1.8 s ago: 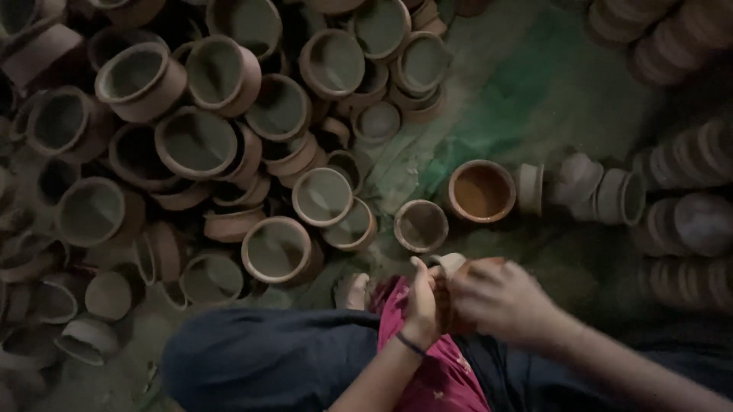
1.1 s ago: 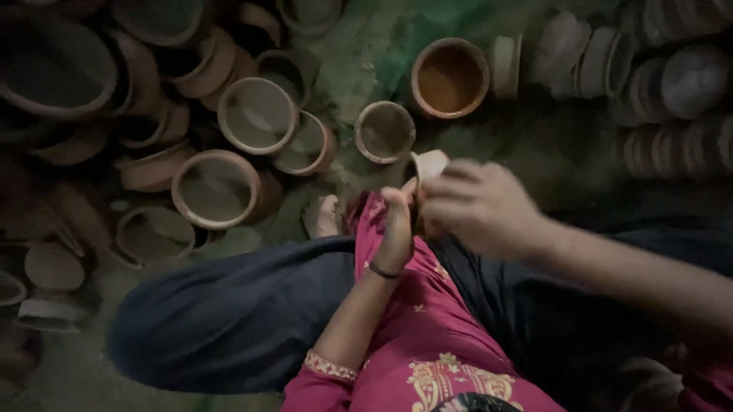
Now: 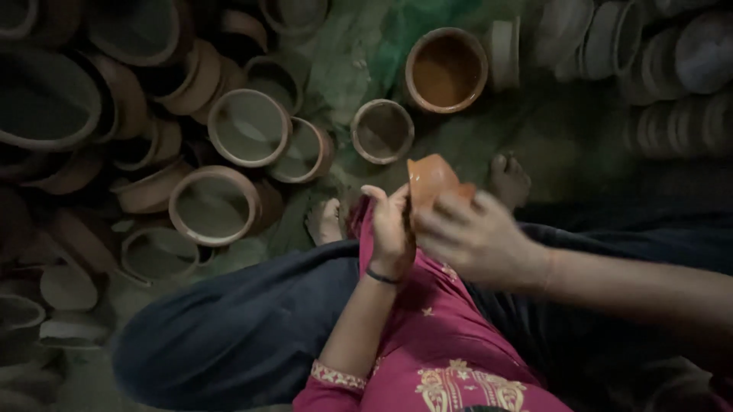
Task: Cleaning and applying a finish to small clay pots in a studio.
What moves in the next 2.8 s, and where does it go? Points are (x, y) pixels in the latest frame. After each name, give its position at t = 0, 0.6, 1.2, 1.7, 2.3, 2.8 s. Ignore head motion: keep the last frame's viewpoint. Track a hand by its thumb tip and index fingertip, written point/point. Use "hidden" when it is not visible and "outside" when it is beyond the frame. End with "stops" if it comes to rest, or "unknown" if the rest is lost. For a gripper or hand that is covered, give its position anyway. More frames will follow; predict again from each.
orange sponge: (456, 199) (434, 166) (469, 161) (415, 93) (443, 113) (434, 82)
small clay pot: (433, 195) (434, 203) (385, 143) (384, 130) (399, 139) (407, 125)
left hand: (359, 185)/(429, 175) (373, 196)/(428, 179) (353, 136)/(387, 131) (332, 156)/(342, 150) (339, 156)/(360, 141) (390, 163)/(372, 136)
right hand: (439, 252)/(423, 236) (448, 194)/(429, 181) (477, 137)/(460, 144) (411, 104)/(406, 90) (460, 160)/(435, 158) (436, 132)/(420, 128)

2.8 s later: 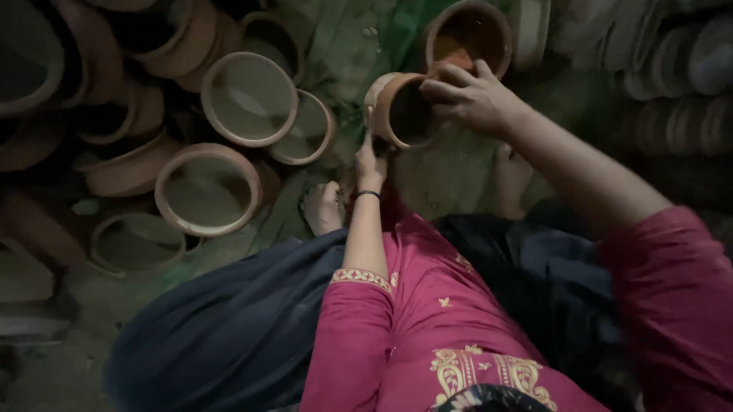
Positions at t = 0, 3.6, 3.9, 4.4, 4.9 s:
orange sponge: (454, 69) hidden outside (506, 48) (475, 46)
small clay pot: (407, 111) (139, 223) stops
small clay pot: (530, 32) (562, 18) (554, 66) (469, 200) (447, 187)
left hand: (388, 149)/(372, 120) (551, 64)/(551, 53) (556, 101)/(542, 104) (433, 184)/(440, 174) (406, 175)/(414, 163)

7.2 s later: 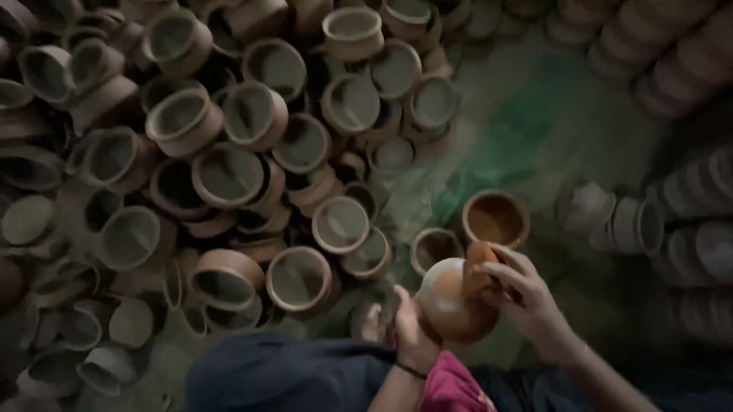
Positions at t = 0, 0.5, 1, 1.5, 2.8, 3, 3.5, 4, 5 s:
orange sponge: (481, 270) (453, 261) (450, 292) (486, 276) (484, 296) (480, 296) (484, 298) (486, 281) (431, 221)
small clay pot: (458, 300) (444, 302) (447, 279) (449, 263) (428, 284) (422, 276) (424, 277) (441, 286) (426, 254)
left hand: (397, 283)/(441, 272) (397, 281)/(440, 268) (384, 290)/(429, 280) (408, 285)/(428, 274) (416, 307)/(458, 298) (393, 282)/(446, 275) (407, 304)/(447, 283) (469, 347)/(469, 307) (420, 288)/(411, 267)
right hand: (486, 293)/(478, 267) (461, 288)/(451, 270) (443, 325)/(428, 313) (487, 277)/(487, 262) (499, 329)/(474, 321) (491, 330)/(470, 323) (492, 330)/(467, 321) (490, 316)/(475, 305) (426, 235)/(425, 226)

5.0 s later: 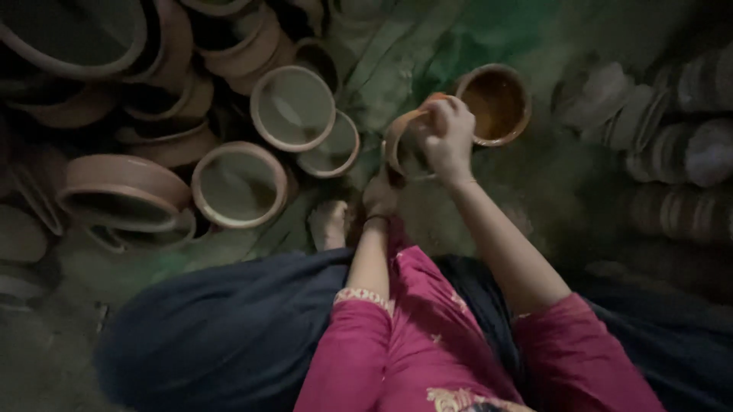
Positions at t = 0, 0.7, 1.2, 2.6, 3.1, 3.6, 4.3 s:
orange sponge: (435, 106) (442, 114) (442, 174) hidden outside outside outside
small clay pot: (415, 144) (417, 139) (425, 138) (215, 153) (212, 134) stops
small pale clay pot: (598, 96) (598, 96) (598, 96) (598, 96) (598, 96) (573, 95) (637, 102)
left hand: (393, 177)/(384, 152) (379, 171)/(382, 141) (385, 172)/(385, 142) (130, 170)/(156, 132) (451, 92)/(456, 56) (564, 127)/(588, 115) (627, 107)/(621, 103)
right hand: (427, 125)/(427, 113) (449, 169)/(427, 163) (439, 201)/(436, 181) unknown

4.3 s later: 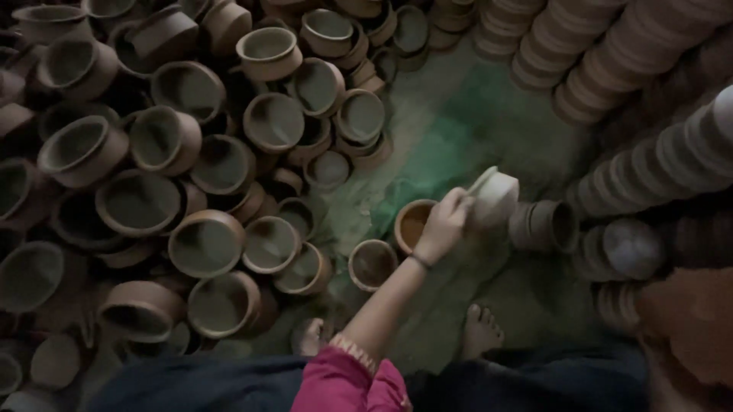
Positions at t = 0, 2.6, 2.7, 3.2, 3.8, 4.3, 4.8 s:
orange sponge: (687, 320) hidden (533, 266) (435, 284) (440, 283) (438, 286) (447, 287)
small pale clay pot: (491, 199) (391, 309) (389, 321) (395, 386) stops
left hand: (469, 201)/(471, 200) (381, 296)/(385, 297) (387, 295)/(388, 289) (425, 351)/(428, 300) (416, 337)/(428, 303) (405, 343)/(428, 302) (413, 347)/(435, 314)

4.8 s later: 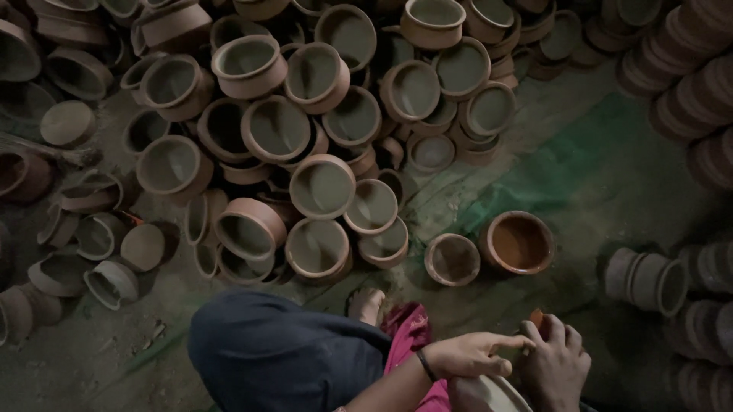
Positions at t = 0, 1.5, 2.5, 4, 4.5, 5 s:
orange sponge: (538, 320) (538, 323) (537, 325) (548, 340) (546, 338) (538, 334)
small pale clay pot: (490, 394) (491, 394) (494, 396) outside outside (496, 408)
left hand: (514, 369)/(537, 345) (513, 375)/(539, 347) (515, 376)/(531, 335) (512, 383)/(522, 344) (515, 381)/(526, 339) (516, 376)/(526, 336)

